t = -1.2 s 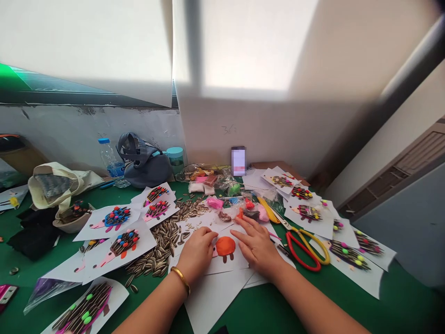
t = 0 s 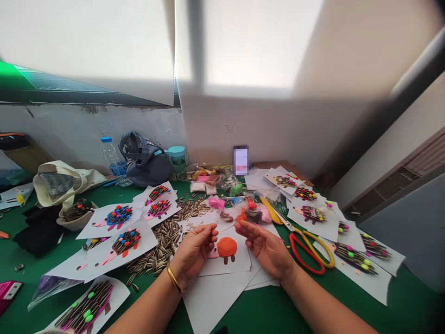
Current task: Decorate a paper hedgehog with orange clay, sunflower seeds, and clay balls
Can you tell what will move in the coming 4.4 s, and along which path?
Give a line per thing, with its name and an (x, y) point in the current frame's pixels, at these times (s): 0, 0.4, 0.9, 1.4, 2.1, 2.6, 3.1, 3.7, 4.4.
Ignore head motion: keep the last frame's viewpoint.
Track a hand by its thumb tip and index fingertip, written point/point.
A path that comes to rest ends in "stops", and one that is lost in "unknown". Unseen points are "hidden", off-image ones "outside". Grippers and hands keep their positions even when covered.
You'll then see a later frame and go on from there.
left hand: (214, 227)/(214, 227) (206, 223)/(205, 240) (220, 249)/(227, 246) (215, 244)/(219, 223) (226, 272)/(219, 233) (216, 272)/(209, 244) (224, 271)/(219, 236) (224, 272)/(218, 236) (204, 243)/(200, 228)
right hand: (256, 227)/(240, 222) (244, 236)/(246, 242) (238, 248)/(229, 241) (237, 252)/(234, 230) (241, 263)/(241, 238) (243, 267)/(236, 256) (242, 272)/(232, 256) (223, 260)/(218, 247) (233, 245)/(230, 226)

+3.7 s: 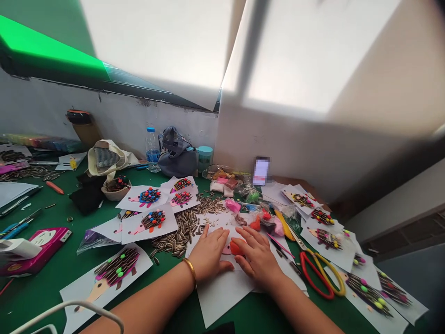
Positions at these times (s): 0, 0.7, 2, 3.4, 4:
handful of sunflower seeds: hidden hidden (200, 213) (228, 245) (234, 252)
left hand: (234, 267)/(232, 234) (219, 236)/(217, 223) (200, 202)/(203, 208) (237, 228)/(235, 234) (244, 235)/(239, 243)
right hand: (235, 256)/(231, 244) (246, 245)/(245, 227) (249, 243)/(245, 228) (235, 241)/(235, 241) (243, 240)/(241, 244)

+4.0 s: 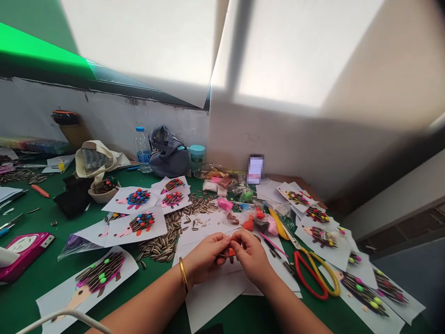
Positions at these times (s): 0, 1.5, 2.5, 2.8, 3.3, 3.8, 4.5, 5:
handful of sunflower seeds: (223, 254) (229, 257) (233, 249) (227, 239) hidden hidden (230, 268) hidden
left hand: (233, 236)/(229, 245) (241, 247)/(233, 260) (231, 251)/(230, 254) (226, 237)/(228, 247) (234, 252)/(235, 261) (234, 253)/(233, 260) (226, 270)/(224, 278) (231, 261)/(229, 268)
right hand: (233, 241)/(231, 246) (235, 251)/(240, 251) (234, 249)/(237, 251) (230, 262)/(231, 264) (237, 249)/(234, 247) (240, 253)/(239, 251) (234, 276)/(234, 279) (233, 257)/(234, 262)

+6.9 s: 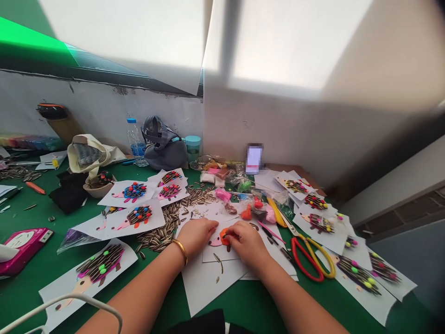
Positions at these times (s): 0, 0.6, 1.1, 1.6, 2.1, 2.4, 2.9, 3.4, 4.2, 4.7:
right hand: (231, 236)/(226, 240) (229, 236)/(224, 242) (229, 237)/(222, 237) (216, 258)/(216, 260) (232, 232)/(226, 231) (230, 231)/(224, 232) (231, 231)/(223, 226) (228, 231)/(219, 223) (228, 233)/(217, 224) (236, 225)/(227, 219)

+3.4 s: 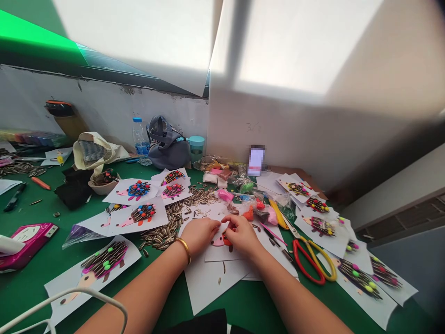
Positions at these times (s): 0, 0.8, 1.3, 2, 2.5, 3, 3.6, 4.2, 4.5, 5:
left hand: (217, 228)/(220, 228) (217, 228)/(219, 227) (217, 228)/(220, 227) (218, 229)/(220, 228) (217, 229)/(220, 228) (217, 229)/(220, 228) (217, 229)/(220, 227) (217, 229)/(220, 228) (217, 221)/(218, 220) (226, 217)/(233, 225)
right hand: (231, 231)/(222, 223) (230, 233)/(219, 224) (239, 225)/(230, 219) (232, 231)/(227, 231) (234, 232)/(229, 230) (232, 236)/(228, 232) (229, 258)/(227, 261) (235, 242)/(228, 244) (228, 263)/(225, 265) (228, 235)/(222, 231)

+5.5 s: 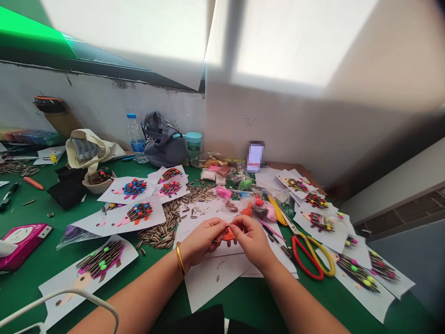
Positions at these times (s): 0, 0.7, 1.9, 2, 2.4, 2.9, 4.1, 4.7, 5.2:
striped sunflower seed: (227, 227) (233, 227) (224, 234) stops
left hand: (229, 222)/(224, 232) (218, 213)/(219, 216) (216, 213)/(218, 217) (216, 213)/(218, 217) (216, 213)/(218, 216) (217, 213)/(218, 216) (224, 216)/(220, 224) (226, 219)/(221, 226) (213, 217)/(217, 218)
right hand: (231, 226)/(231, 229) (235, 229)/(229, 225) (230, 235)/(226, 237) (233, 234)/(230, 234) (234, 235)/(233, 237) (231, 235)/(233, 239) (225, 217)/(222, 218) (226, 221)/(223, 223) (233, 219)/(228, 218)

